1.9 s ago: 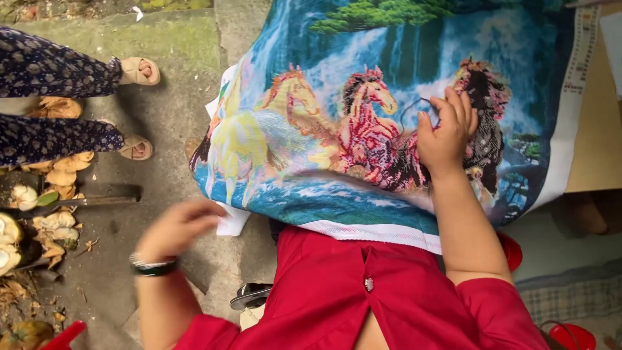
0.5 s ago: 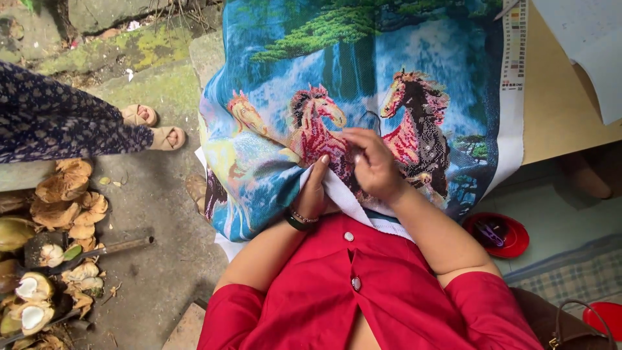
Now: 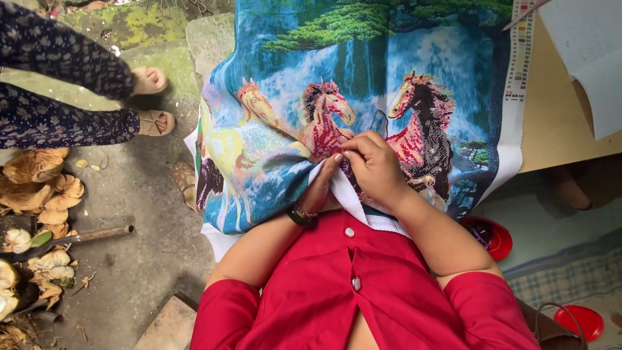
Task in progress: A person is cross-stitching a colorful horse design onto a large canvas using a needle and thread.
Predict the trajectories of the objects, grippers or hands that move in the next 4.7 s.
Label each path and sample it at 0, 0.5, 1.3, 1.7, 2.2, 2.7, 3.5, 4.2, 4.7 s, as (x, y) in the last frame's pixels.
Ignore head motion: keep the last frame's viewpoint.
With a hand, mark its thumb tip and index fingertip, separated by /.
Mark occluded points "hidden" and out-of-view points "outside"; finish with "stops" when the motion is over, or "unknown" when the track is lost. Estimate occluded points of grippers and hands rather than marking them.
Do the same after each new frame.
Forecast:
needle with dark thread: (343, 152) (384, 131) (389, 151) (346, 153) stops
left hand: (346, 148)/(348, 158) (337, 152)/(350, 153) (328, 152)/(331, 154) (329, 151)/(331, 154) (333, 153)/(332, 153) (335, 154)/(333, 152) (333, 156)/(332, 153) (338, 154)/(334, 151) (340, 157)/(336, 156)
right hand: (348, 151)/(342, 145) (433, 93)/(438, 88) (399, 154)/(393, 157) (352, 155)/(349, 151) (353, 155)/(351, 153) (350, 151)/(350, 149) (350, 156)/(348, 153) (350, 154)/(347, 152) (349, 153)/(348, 147)

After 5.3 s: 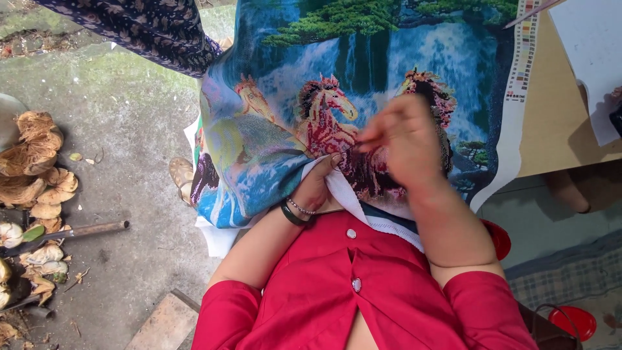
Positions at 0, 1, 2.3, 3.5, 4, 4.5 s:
needle with dark thread: (357, 146) (348, 154) stops
left hand: (351, 162)/(350, 160) (347, 149)/(352, 149) (345, 149)/(350, 150) (346, 146)/(344, 149) (345, 147)/(339, 150) (343, 150)/(339, 152)
right hand: (387, 113)/(385, 113) (354, 157)/(352, 153) (351, 156)/(348, 151) (352, 157)/(350, 155) stops

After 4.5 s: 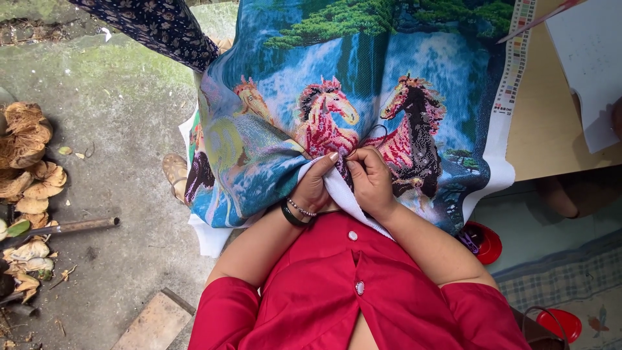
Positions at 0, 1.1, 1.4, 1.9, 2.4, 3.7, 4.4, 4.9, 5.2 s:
needle with dark thread: (344, 157) (337, 154) (427, 158) (410, 178) (344, 154) (341, 153) (334, 150) (531, 78) (446, 107)
left hand: (343, 153)/(339, 155) (352, 159)/(354, 158) (334, 152)/(342, 153) (337, 158)/(338, 160) (339, 154)/(341, 153) (332, 155)/(334, 149) (345, 157)/(347, 156) (333, 154)/(334, 156) (333, 154)/(331, 158)
right hand: (352, 158)/(350, 159) (339, 151)/(342, 151) (481, 136)/(482, 139) (419, 177)/(427, 184) (351, 154)/(348, 152) (346, 152)/(344, 152) (333, 148)/(335, 149) (590, 76)/(577, 80) (480, 90)/(472, 92)

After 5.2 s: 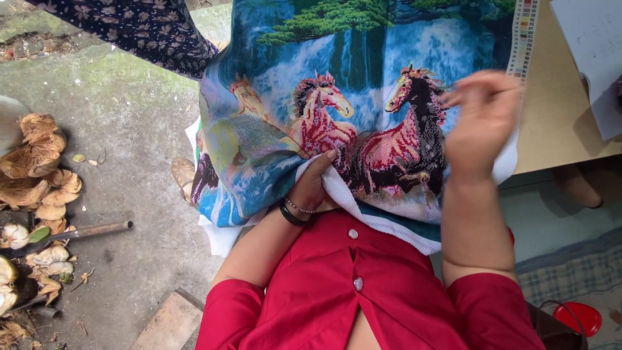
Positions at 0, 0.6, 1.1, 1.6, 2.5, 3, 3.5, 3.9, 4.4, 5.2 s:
needle with dark thread: (443, 99) (343, 151) (343, 151) (341, 150) (342, 150) (341, 150) (342, 150) (342, 150) (344, 151) (421, 181)
left hand: (333, 152)/(331, 155) (337, 152)/(340, 150) (336, 152)/(340, 151) (336, 147)/(340, 147) (340, 147)/(332, 134) (338, 148)/(330, 138) (340, 152)/(338, 147) (341, 152)/(337, 152) (348, 154)/(346, 157) (336, 144)/(344, 145)
right hand: (478, 80)/(469, 82) (348, 150)/(346, 148) (348, 149)/(345, 149) (349, 151)/(345, 148) (348, 148)/(345, 147) (348, 148)/(345, 149) (348, 147)/(345, 146) (347, 148)/(344, 148) (356, 148)/(351, 143) (435, 200)/(434, 220)

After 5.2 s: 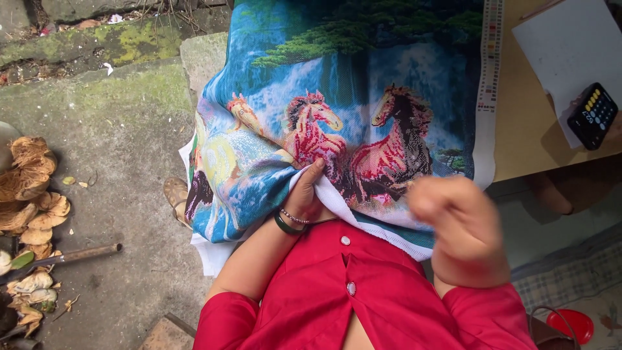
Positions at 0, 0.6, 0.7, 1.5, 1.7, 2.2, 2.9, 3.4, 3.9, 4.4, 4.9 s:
needle with dark thread: (408, 187) (383, 186) (348, 162) (334, 161) (335, 161) (331, 162) (334, 161) (323, 158) (511, 83) (335, 168) (335, 169)
left hand: (328, 157)/(336, 159) (324, 158)/(331, 158) (325, 158)/(332, 159) (338, 160)/(335, 155) (335, 159)/(333, 152) (327, 164)/(330, 160) (336, 162)/(338, 161) (335, 164)/(338, 166) (332, 167)/(338, 168) (335, 165)/(334, 170) (339, 166)/(340, 170)
right hand: (422, 204)/(422, 222) (396, 190)/(387, 187) (361, 161)/(352, 161) (341, 161)/(338, 159) (340, 161)/(337, 158) (337, 159)/(335, 160) (341, 158)/(338, 154) (325, 150)/(325, 152) (556, 61)/(541, 82) (341, 168)/(338, 165) (341, 167)/(338, 167)

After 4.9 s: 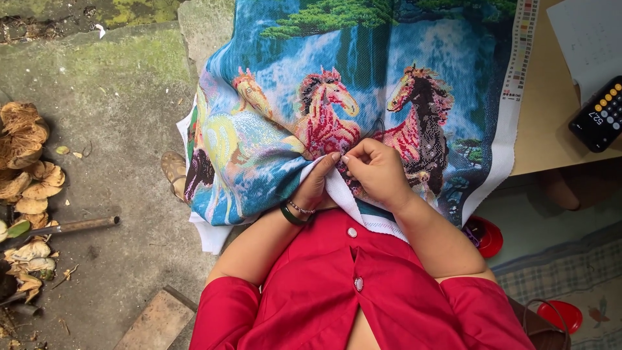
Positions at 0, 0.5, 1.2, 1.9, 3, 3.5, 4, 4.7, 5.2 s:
left hand: (347, 155)/(348, 159) (346, 156)/(348, 155) (355, 161)/(354, 151) (350, 161)/(349, 156) (352, 163)/(350, 154) (335, 148)/(338, 144) (337, 148)/(338, 144) (336, 151)/(339, 149) (344, 159)/(347, 155)

